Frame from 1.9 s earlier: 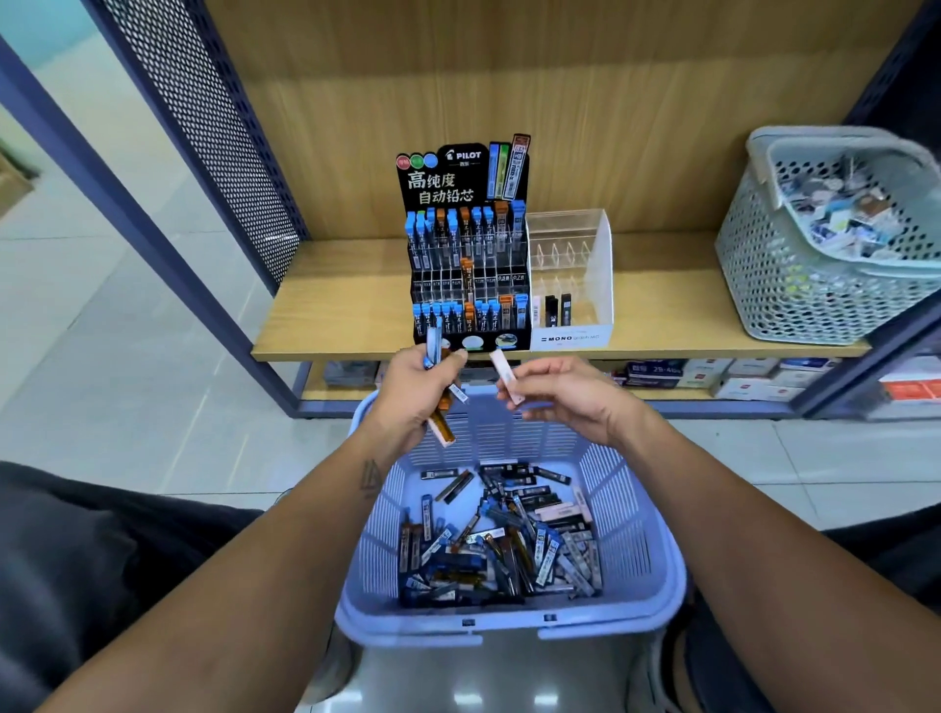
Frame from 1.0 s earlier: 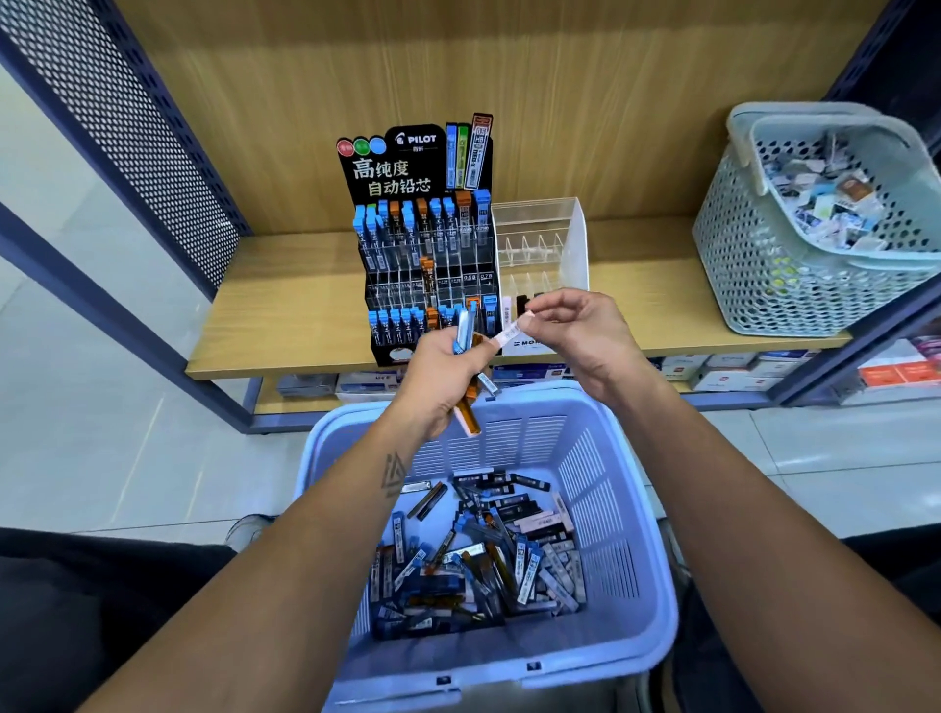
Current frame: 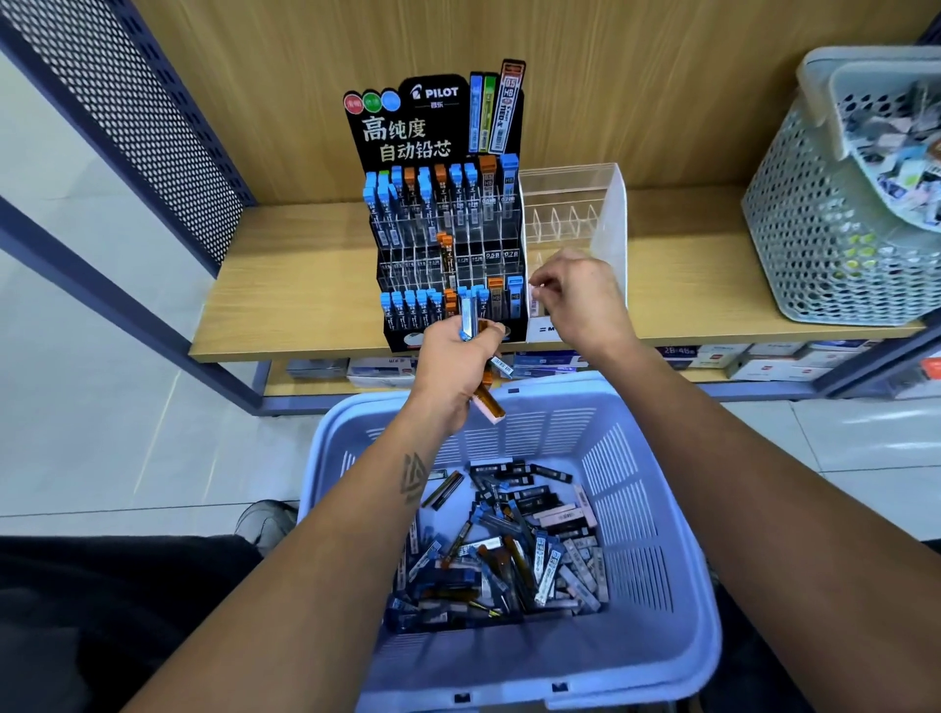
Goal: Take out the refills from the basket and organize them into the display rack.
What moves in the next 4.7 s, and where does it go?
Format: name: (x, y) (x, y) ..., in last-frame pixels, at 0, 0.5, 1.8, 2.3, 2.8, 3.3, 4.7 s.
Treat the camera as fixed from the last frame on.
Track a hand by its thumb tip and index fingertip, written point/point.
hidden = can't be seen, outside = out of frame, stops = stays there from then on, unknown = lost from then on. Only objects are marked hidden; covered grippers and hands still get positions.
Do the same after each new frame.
pale pink refill case: (487, 407) (475, 397) (510, 328) (562, 278) (536, 299) (533, 297) hidden
bunch of refill cases: (472, 344) (453, 334) (457, 358) (465, 349) (454, 347) (453, 346) (359, 328)
slim blue refill case: (500, 366) (486, 355) (478, 384) (487, 380) (480, 375) (478, 372) (433, 284)
left hand: (497, 323)/(496, 331) (469, 308)/(467, 325) (488, 334)/(486, 350) (489, 329)/(481, 351) (478, 325)/(475, 341) (479, 319)/(471, 340) (375, 291)/(373, 324)
right hand: (538, 287)/(533, 281) (488, 336)/(497, 341) (525, 326)/(525, 302) (567, 267)/(566, 256) (538, 290)/(537, 277) (558, 291)/(541, 285) (436, 273)/(428, 243)

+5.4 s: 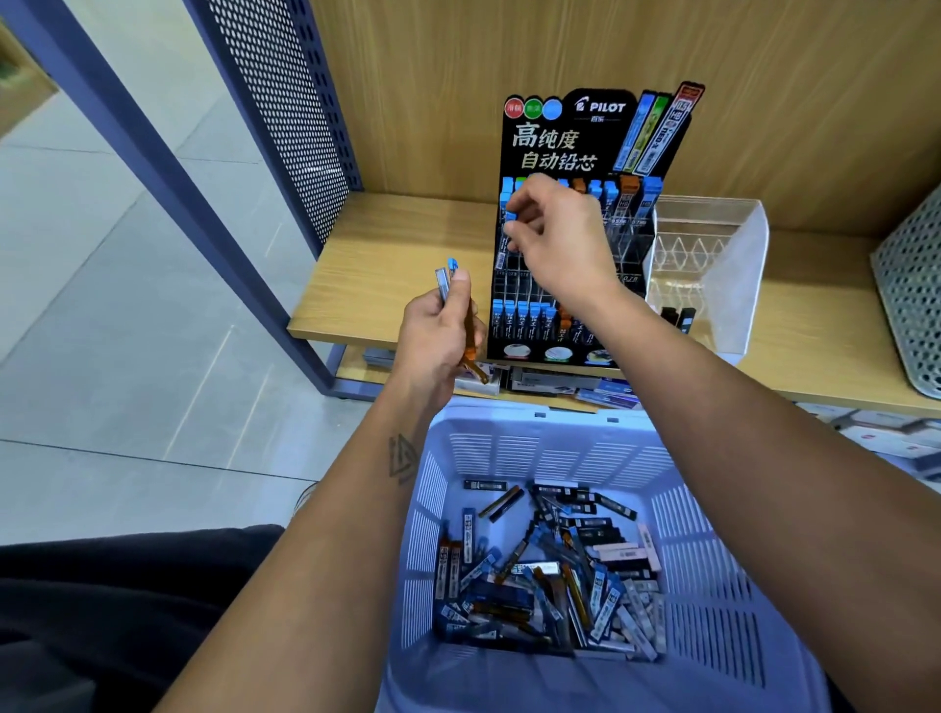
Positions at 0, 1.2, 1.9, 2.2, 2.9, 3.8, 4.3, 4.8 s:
bunch of refill cases: (454, 309) (503, 335) (523, 340) (541, 346) (503, 333) (512, 353) (493, 367) (451, 332)
slim blue refill case: (507, 240) (503, 264) stops
slim orange refill case: hidden (522, 360) (565, 336) (593, 354) (578, 260) (590, 268) stops
slim blue refill case: hidden hidden hidden (567, 313) (515, 298) (536, 308) (546, 314) (513, 240)
slim orange refill case: hidden hidden hidden (525, 415) (500, 392) (498, 411) (481, 413) (467, 374)
slim blue refill case: hidden hidden hidden hidden hidden hidden (501, 324) (443, 302)
left hand: (463, 272)/(473, 316) (519, 294)/(533, 331) (555, 326)/(549, 339) (577, 338)/(570, 355) (524, 316)/(534, 331) (544, 321)/(565, 337) (522, 335)/(540, 354) (462, 313)/(481, 321)
right hand: (512, 225)/(512, 216) (531, 330)/(529, 318) (589, 339)/(573, 325) (578, 326)/(576, 315) (588, 237)/(586, 224) (543, 300)/(536, 300) (567, 298)/(564, 285) (528, 215)/(524, 208)

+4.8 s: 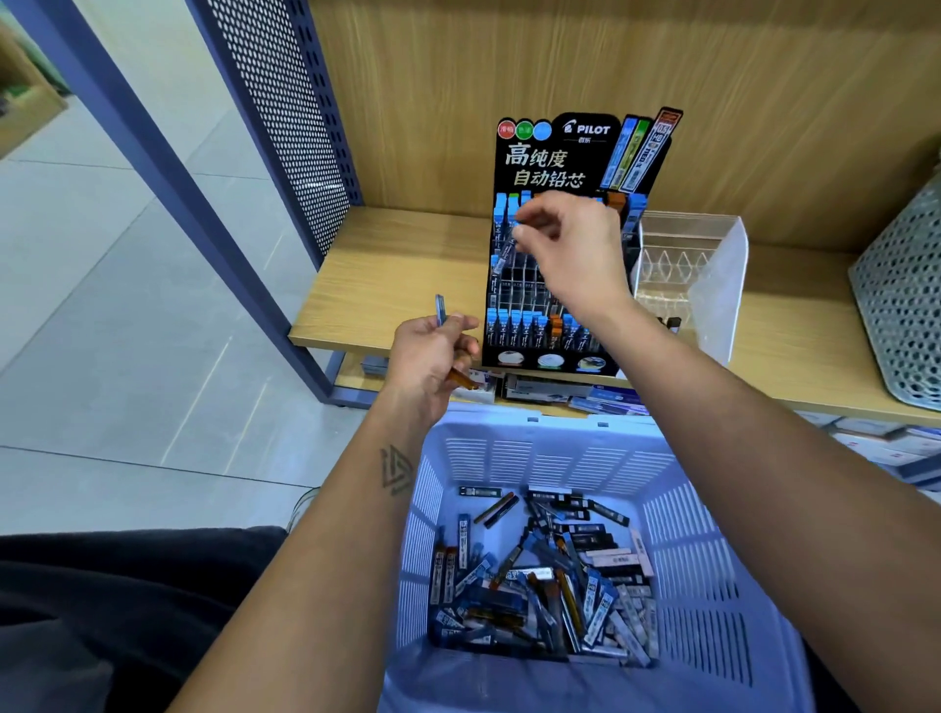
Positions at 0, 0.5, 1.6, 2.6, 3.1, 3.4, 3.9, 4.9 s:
slim orange refill case: (462, 379) (462, 386) (544, 313) (570, 320) (585, 282) (560, 289) (558, 286) (552, 277)
slim blue refill case: (440, 310) (438, 310) (455, 298) (515, 302) (502, 329) (497, 327) (503, 333) (520, 335)
left hand: (457, 321)/(476, 329) (453, 317)/(473, 329) (474, 306)/(496, 308) (534, 321)/(542, 327) (515, 327)/(521, 327) (504, 324)/(521, 330) (508, 335)/(527, 329) (516, 328)/(516, 318)
right hand: (519, 228)/(516, 221) (504, 232)/(503, 232) (569, 352)/(553, 340) (592, 297)/(589, 282) (615, 254)/(614, 243) (579, 266)/(575, 253) (582, 281)/(570, 270) (529, 347)/(526, 320)

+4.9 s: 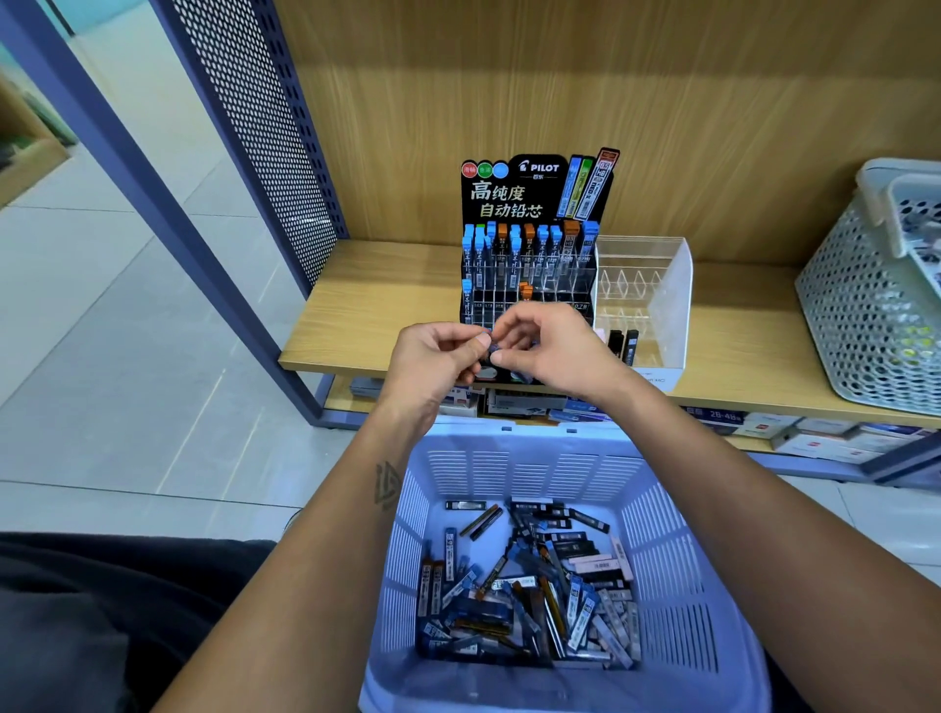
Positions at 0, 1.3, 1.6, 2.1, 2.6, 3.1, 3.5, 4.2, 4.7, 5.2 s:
slim blue refill case: (490, 350) (478, 295) stops
bunch of refill cases: hidden hidden hidden hidden hidden hidden hidden (501, 597) (507, 527) (513, 499)
left hand: (483, 343)/(484, 334) (452, 353)/(461, 306) (449, 366)/(452, 336) (471, 573)/(467, 536) (475, 641)/(465, 542) (481, 656)/(488, 561) (492, 636)/(489, 577) (505, 618)/(495, 594) (508, 561)/(515, 549) (541, 504)/(533, 502)
right hand: (496, 359)/(492, 335) (490, 272)/(480, 266) (544, 328)/(523, 325) (562, 554)/(553, 531) (535, 595)/(530, 516) (531, 607)/(524, 535) (529, 625)/(523, 542) (527, 591)/(527, 536) (538, 534)/(536, 510) (540, 533)/(526, 527)

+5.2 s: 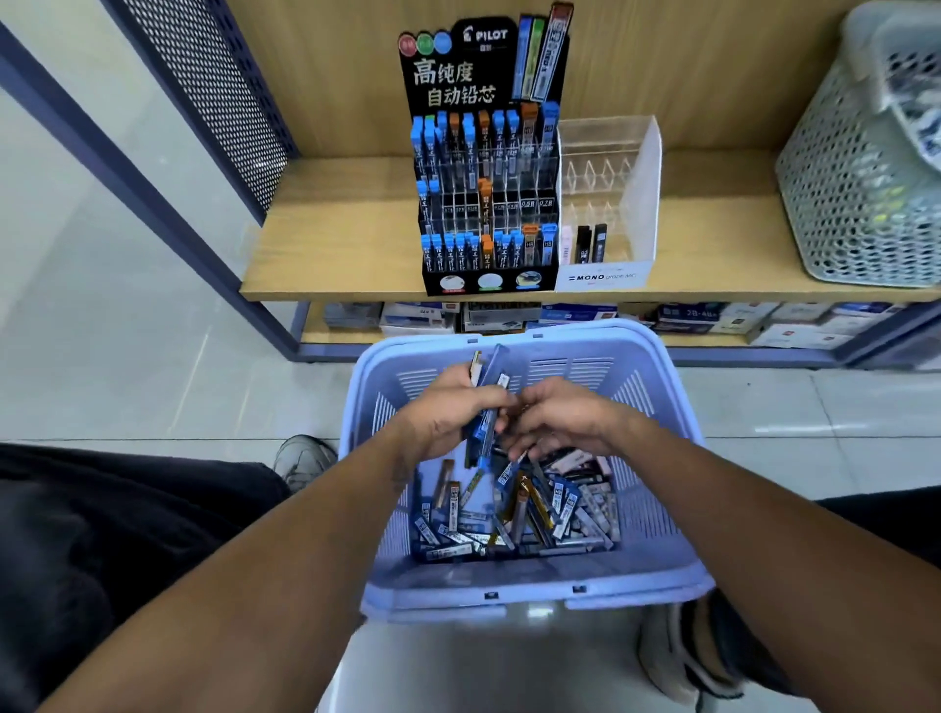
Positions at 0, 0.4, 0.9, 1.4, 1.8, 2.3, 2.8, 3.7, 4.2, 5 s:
bunch of refill cases: (485, 400) (452, 306) (415, 266) (407, 259) (407, 263) (446, 271) (461, 266) (471, 263) (489, 269) (486, 276)
slim blue refill case: hidden (481, 336) (475, 195) (443, 181) (433, 191) stops
wide blue refill case: hidden hidden hidden hidden hidden (457, 275) (480, 277) (524, 244) (582, 200) (553, 229)
left hand: (513, 403)/(505, 401) (469, 293)/(458, 290) (427, 246)/(424, 249) (417, 240)/(417, 241) (420, 245)/(418, 247) (482, 254)/(471, 255) (485, 231)/(491, 243) (496, 235)/(500, 247) (511, 250)/(515, 254) (509, 256)/(513, 259)
right hand: (514, 431)/(501, 426) (489, 362)/(490, 341) (490, 184)/(493, 177) (457, 153)/(447, 145) (437, 172)/(432, 168) (467, 200)/(461, 206) (488, 310)/(484, 225) (546, 255)/(525, 237) (607, 194)/(581, 183) (563, 212)/(551, 200)

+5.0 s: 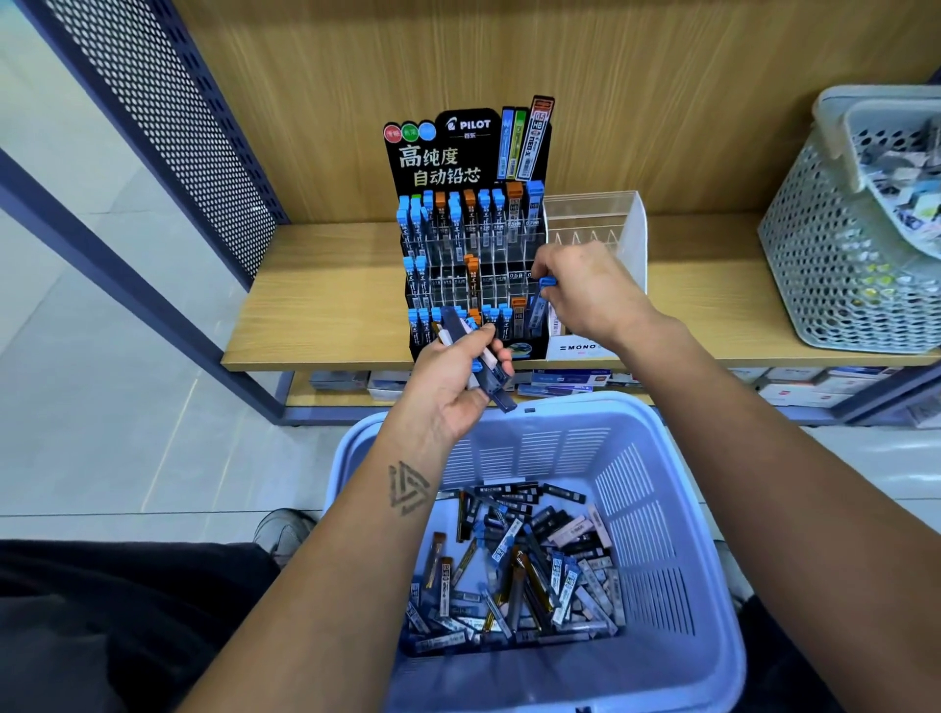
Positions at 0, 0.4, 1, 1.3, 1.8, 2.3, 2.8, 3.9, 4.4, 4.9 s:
bunch of refill cases: (473, 356) (474, 359) (494, 396) (491, 396) (449, 348) (452, 357) (458, 361) (459, 363) (433, 345) (398, 351)
wide blue refill case: hidden hidden (500, 367) (506, 339) (514, 350) (559, 278) (539, 306) (540, 313) (542, 304) (542, 304)
wide blue refill case: hidden hidden hidden hidden (461, 394) (469, 400) (473, 404) (477, 401) (471, 372) (501, 352)
left hand: (497, 335)/(501, 338) (502, 340)/(501, 345) (547, 377)/(529, 382) (513, 321)/(520, 369) (497, 326)/(479, 332) (494, 331)/(487, 341) (501, 338)/(493, 351) (490, 333)/(488, 341) (447, 312)/(460, 318) (419, 316)/(418, 328)
right hand: (551, 287)/(538, 275) (544, 307)/(528, 287) (501, 342)/(496, 328) (520, 314)/(516, 306) (516, 358)/(513, 337) (561, 267)/(553, 241) (539, 296)/(532, 275) (555, 320)/(529, 301) (494, 390)/(499, 370) (528, 380)/(516, 365)

